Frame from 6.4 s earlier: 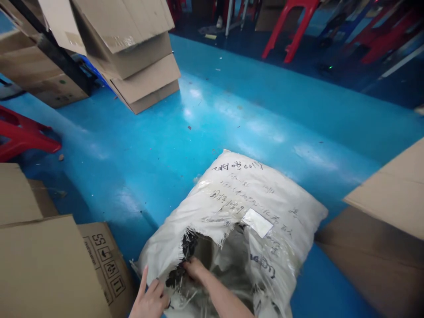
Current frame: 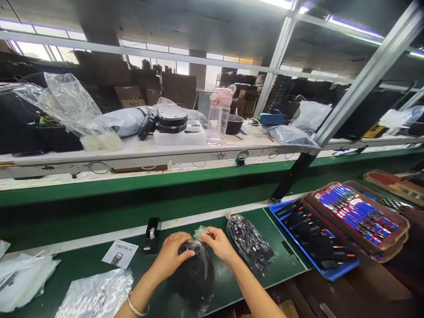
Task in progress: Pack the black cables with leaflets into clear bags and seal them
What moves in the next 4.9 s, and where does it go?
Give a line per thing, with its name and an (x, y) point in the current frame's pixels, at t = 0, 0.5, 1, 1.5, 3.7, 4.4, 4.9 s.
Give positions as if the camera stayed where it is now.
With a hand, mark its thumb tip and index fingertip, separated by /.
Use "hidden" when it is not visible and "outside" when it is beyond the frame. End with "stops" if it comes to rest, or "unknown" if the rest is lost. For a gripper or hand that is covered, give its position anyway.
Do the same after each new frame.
clear plastic cable bag: (194, 272) (192, 247) (202, 240) (201, 240) (200, 247) (217, 257) (212, 249)
clear plastic cable bag: (249, 242) (249, 242) (249, 237) (265, 220) stops
pile of black cables: hidden hidden hidden hidden hidden (228, 235) (215, 220)
left hand: (191, 249)/(190, 243) (192, 224)/(191, 221) (196, 237)/(194, 237) (196, 239)/(194, 240) (218, 267)/(220, 263) (192, 240)/(191, 250) (190, 247)/(190, 246)
right hand: (201, 234)/(202, 241) (203, 245)/(204, 240) (233, 237)/(233, 222) (219, 230)/(218, 224) (217, 220)/(217, 220) (245, 224)/(242, 226) (243, 239)/(239, 243)

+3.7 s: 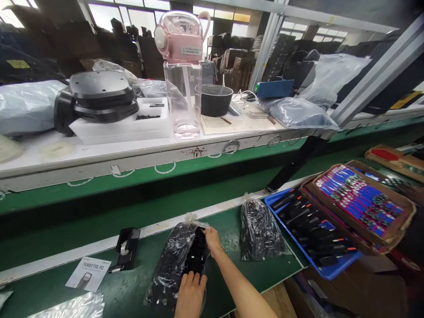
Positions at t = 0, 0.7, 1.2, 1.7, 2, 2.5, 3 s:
clear plastic cable bag: (180, 263) (197, 280) (193, 263) (190, 252) (191, 251) (195, 247) (194, 232)
pile of black cables: hidden (207, 266) (191, 244) stops
left hand: (201, 288)/(204, 280) (163, 267)/(165, 276) (168, 265)/(169, 262) unknown
right hand: (202, 225)/(203, 224) (234, 228)/(232, 230) (231, 251)/(228, 252) (225, 237)/(227, 249) (225, 232)/(228, 244) (224, 240)/(226, 252) (206, 263)/(216, 242)

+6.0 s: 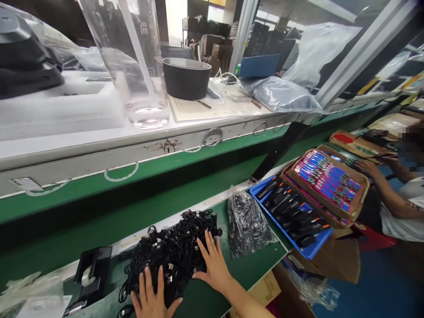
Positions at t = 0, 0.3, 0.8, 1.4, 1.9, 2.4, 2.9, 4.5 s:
clear plastic cable bag: (248, 223) (248, 223) (247, 224) (242, 269) (243, 267) (246, 266) (247, 264) (246, 258)
pile of black cables: (169, 258) (170, 253) (171, 253) (170, 250) stops
right hand: (196, 273)/(199, 239) (210, 280)/(202, 268) (245, 209)/(248, 214) (238, 245)/(247, 255) (248, 269)/(249, 274) (254, 268)/(254, 274) (255, 257)/(255, 259) (247, 238)/(251, 241)

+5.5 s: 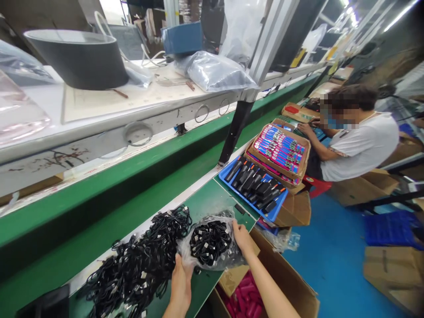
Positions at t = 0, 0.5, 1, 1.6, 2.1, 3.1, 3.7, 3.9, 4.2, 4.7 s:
clear plastic cable bag: (212, 242) (201, 296) (144, 312) (146, 316) (158, 298) (148, 292) (140, 294) (136, 292) (141, 283) (173, 244)
right hand: (233, 222)/(234, 228) (228, 266)/(226, 277) (177, 271)/(182, 254) (158, 303)/(173, 298) (182, 301)/(188, 263) (158, 246)/(166, 246) (132, 266)/(148, 271) (139, 255)/(149, 261) (146, 247)/(157, 254) (186, 219)/(190, 227)

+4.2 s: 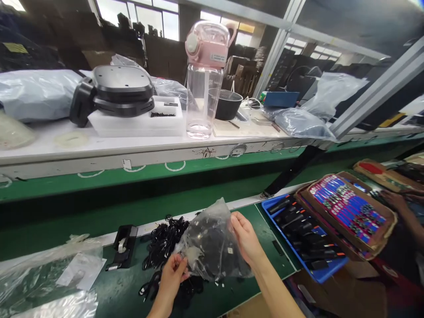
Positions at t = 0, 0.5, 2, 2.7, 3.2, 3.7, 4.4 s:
clear plastic cable bag: (212, 245) (229, 234) (221, 218) (221, 228) (167, 248) (117, 315) outside
pile of black cables: (167, 252) (167, 252) (167, 252) (167, 252) (195, 253) (196, 258) (162, 261)
left hand: (188, 260)/(182, 268) (215, 256)/(214, 257) (218, 207)/(224, 207) (210, 221)/(213, 216) (166, 234)/(165, 225) (118, 298)/(114, 294) outside
right hand: (235, 219)/(235, 229) (252, 218)/(251, 227) (262, 226)/(263, 222) (251, 229)/(245, 226) (232, 232)/(230, 230) (188, 220)/(190, 209) (115, 302)/(111, 303)

